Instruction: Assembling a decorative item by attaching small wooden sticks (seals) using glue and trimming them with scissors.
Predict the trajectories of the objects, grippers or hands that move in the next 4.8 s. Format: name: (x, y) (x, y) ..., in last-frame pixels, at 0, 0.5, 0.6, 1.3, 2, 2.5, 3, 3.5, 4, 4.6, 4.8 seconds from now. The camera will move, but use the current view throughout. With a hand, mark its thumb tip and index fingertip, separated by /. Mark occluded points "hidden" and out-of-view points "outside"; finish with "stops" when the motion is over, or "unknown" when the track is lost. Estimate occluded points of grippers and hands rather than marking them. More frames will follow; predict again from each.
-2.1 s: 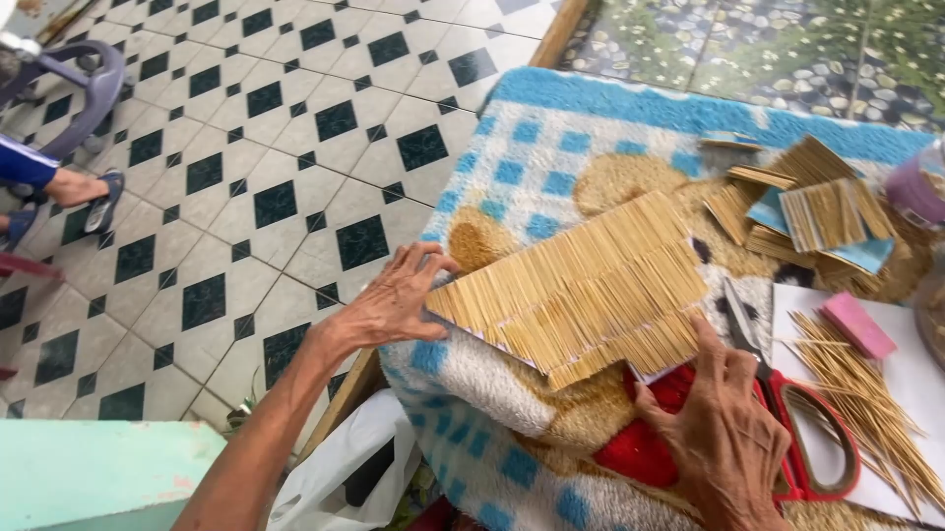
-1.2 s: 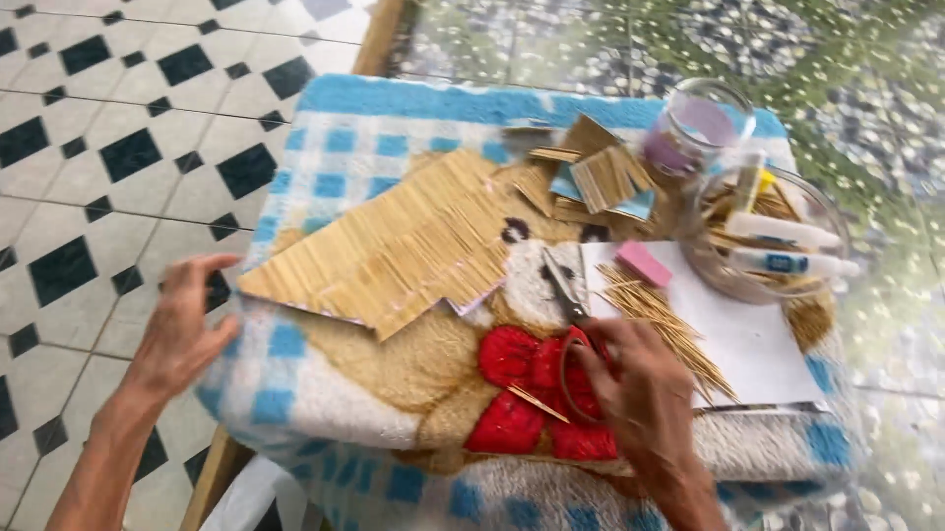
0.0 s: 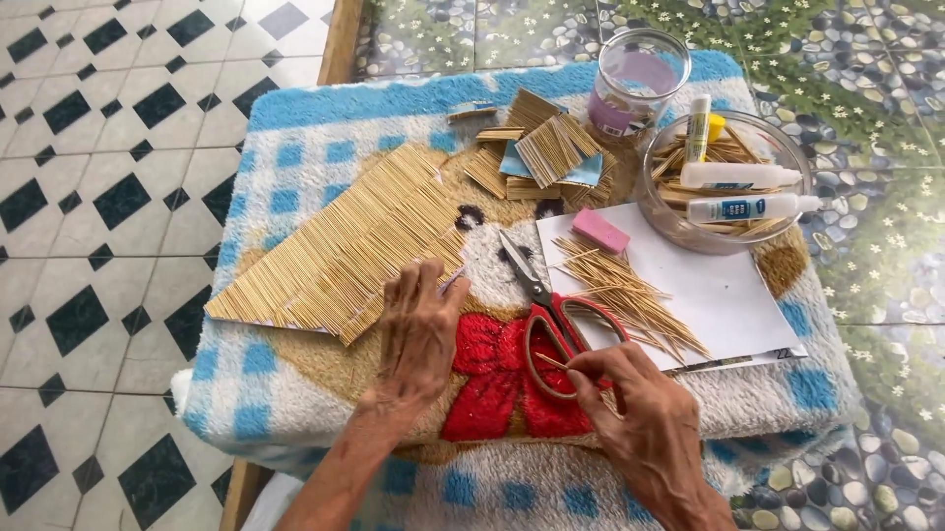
pink block: (601, 230) (601, 230) (601, 230) (601, 230) (601, 230) (601, 230) (601, 230) (601, 230) (601, 230) (624, 269) (718, 284)
single thin wooden stick: (557, 364) (700, 304) (707, 309) hidden hidden hidden hidden hidden hidden hidden hidden
left hand: (454, 301)/(458, 278) (453, 295)/(469, 271) (453, 296)/(465, 274) (569, 379)/(577, 368) (413, 400)/(424, 378) (434, 374)/(424, 347) (456, 360)/(456, 371) (467, 332)/(470, 321) (462, 328)/(468, 324) (508, 352)/(504, 344) (564, 373)/(534, 322)
right hand: (578, 378)/(577, 372) (715, 323)/(715, 316) (724, 326)/(723, 316) (588, 383)/(588, 372) (662, 35)/(675, 49) (529, 351)/(518, 339) (465, 370)/(454, 353) (663, 108)/(660, 112) (610, 197)/(619, 210) (626, 290)/(620, 274) (720, 302)/(717, 281)

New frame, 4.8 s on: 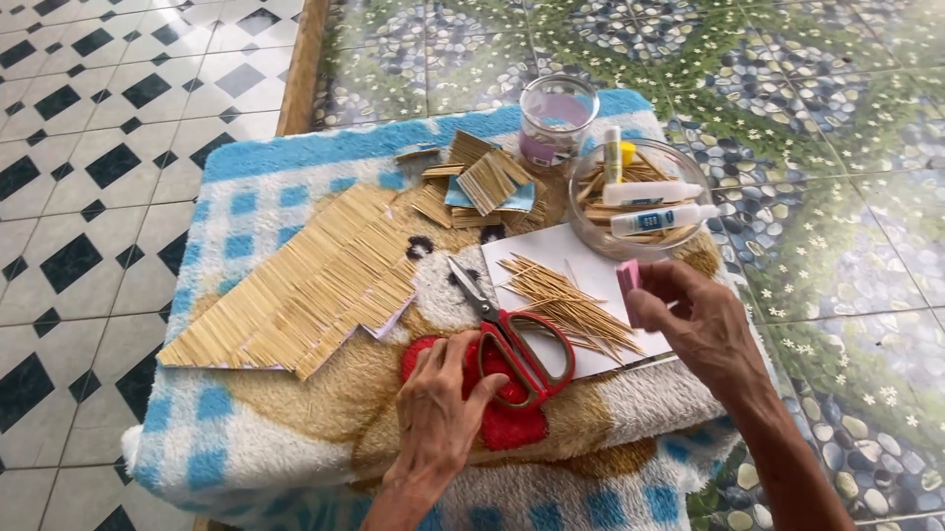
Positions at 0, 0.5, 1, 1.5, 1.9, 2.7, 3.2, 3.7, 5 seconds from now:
red-handled scissors: (502, 324) (480, 331) stops
pink block: (631, 285) (668, 310) (665, 311) (665, 311) (665, 311) (649, 321) outside outside outside
small bunch of wooden sticks: hidden hidden hidden (556, 430) (561, 484) (496, 493) outside outside outside
left hand: (510, 381)/(477, 336) (445, 363)/(454, 335) (451, 371)/(452, 340) (532, 419)/(568, 437) (551, 491)/(561, 489) (502, 529)/(494, 520) outside outside outside
right hand: (633, 300)/(631, 282) (652, 319)/(672, 292) (646, 327)/(649, 323) (623, 414)/(596, 404) (609, 467)/(588, 450) (654, 335)/(663, 313) outside/(505, 526) outside outside/(538, 522)

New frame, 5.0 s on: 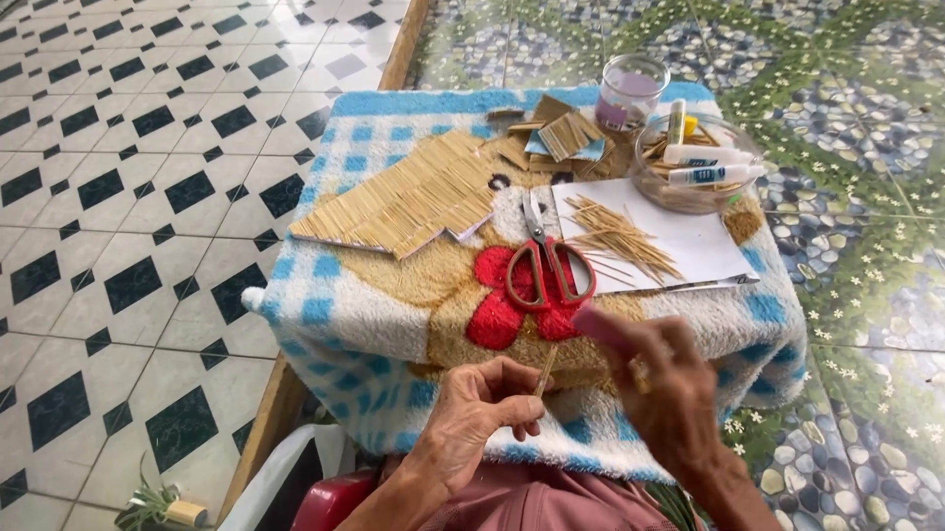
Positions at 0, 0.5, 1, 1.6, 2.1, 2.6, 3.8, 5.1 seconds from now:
pink block: (602, 329) (598, 332) (600, 332) (554, 391) (569, 359) (603, 347) (582, 366) (549, 386)
small bunch of wooden sticks: (545, 373) (548, 370) (543, 373) (522, 390) (525, 370) (554, 379) (533, 363) (557, 362)
left hand: (544, 409)/(542, 391) (541, 392)/(542, 391) (541, 398)/(536, 403) (517, 384)/(519, 385) (537, 394)/(537, 371) (556, 423)/(547, 411) (541, 393)/(537, 380) (555, 413)/(547, 400)
right hand: (602, 350)/(596, 319) (608, 353)/(602, 324) (610, 356)/(607, 324) (565, 405)/(554, 375) (586, 387)/(583, 337) (608, 372)/(620, 338) (591, 386)/(588, 351) (560, 401)/(562, 400)

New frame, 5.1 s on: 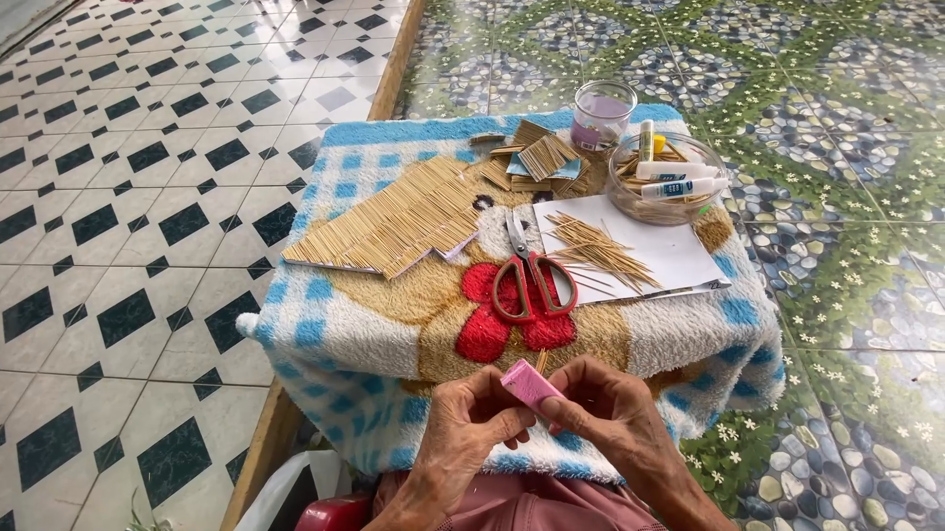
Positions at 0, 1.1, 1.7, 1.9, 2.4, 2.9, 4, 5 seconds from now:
pink block: (532, 388) (606, 369) (546, 389) (586, 345) (601, 337) (586, 330) (664, 258) (664, 258)
small bunch of wooden sticks: (539, 366) (555, 393) (544, 393) (540, 393) (533, 383) (537, 382) (534, 380) (539, 409)
left hand: (539, 415)/(532, 403) (535, 428)/(539, 417) (540, 417)/(543, 408) (534, 423)/(544, 417) (531, 413)/(543, 404) (531, 413)/(546, 402) (518, 401)/(517, 407) (521, 418)/(525, 415)
right hand: (543, 402)/(546, 403) (624, 379)/(558, 352) (565, 411)/(563, 406) (605, 371)/(605, 372) (616, 359)/(621, 356) (605, 348)/(609, 347) (560, 392)/(554, 380) (561, 429)/(557, 407)

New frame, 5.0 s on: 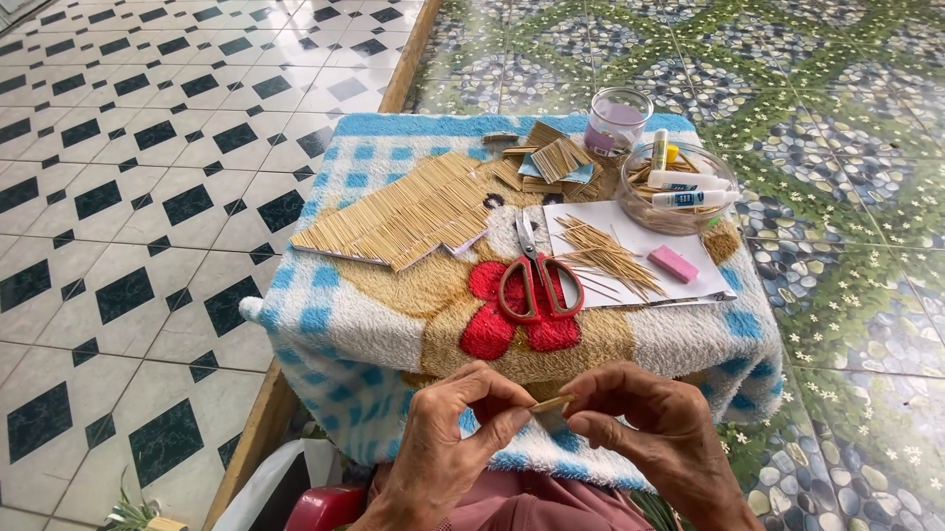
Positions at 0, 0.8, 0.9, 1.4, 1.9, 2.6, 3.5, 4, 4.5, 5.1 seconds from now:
small bunch of wooden sticks: (549, 404) (561, 411) (561, 411) (560, 407) (558, 409) (560, 411) (555, 431) (560, 418) (555, 405) (550, 420)
left hand: (531, 411)/(535, 409) (550, 438)/(550, 426) (549, 435)/(552, 427) (549, 424)/(550, 423) (555, 435)/(555, 431) (551, 420)/(560, 420) (552, 434)/(554, 434) (560, 448)/(547, 442) (551, 428)/(545, 428) (531, 393)/(554, 418)
right hand: (571, 424)/(566, 403) (575, 409)/(569, 413) (574, 409)/(568, 412) (570, 402)/(567, 409) (571, 398)/(565, 401) (574, 396)/(569, 397) (571, 402)/(571, 405) (570, 412)/(556, 398) (562, 408)/(567, 409) (568, 397)/(567, 403)

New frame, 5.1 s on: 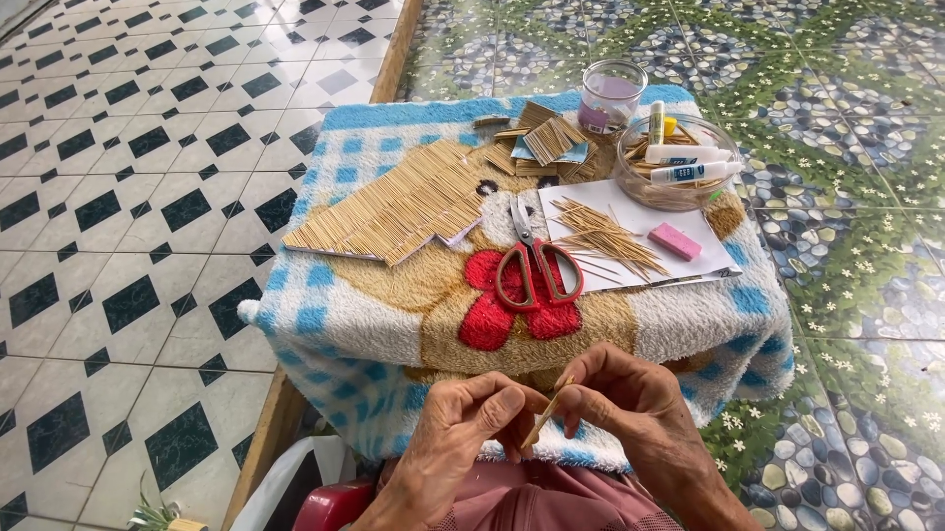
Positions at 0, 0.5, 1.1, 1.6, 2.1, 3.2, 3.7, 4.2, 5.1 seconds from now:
small bunch of wooden sticks: (545, 416) (548, 402) (547, 400) (553, 410) (552, 391) (534, 393) (526, 393) (523, 393) (549, 351)
left hand: (523, 390)/(550, 413) (545, 423)/(540, 429) (540, 420)/(539, 423) (511, 386)/(543, 404) (529, 416)/(526, 416) (516, 403)/(512, 403) (505, 389)/(501, 401) (502, 390)/(497, 397) (476, 370)/(471, 376)
right hand: (562, 391)/(563, 397) (558, 401)/(555, 396) (556, 394)/(559, 403) (575, 378)/(575, 385) (586, 369)/(581, 372) (556, 398)/(548, 379) (547, 393)/(544, 392) (544, 398)/(543, 395) (567, 366)/(566, 370)

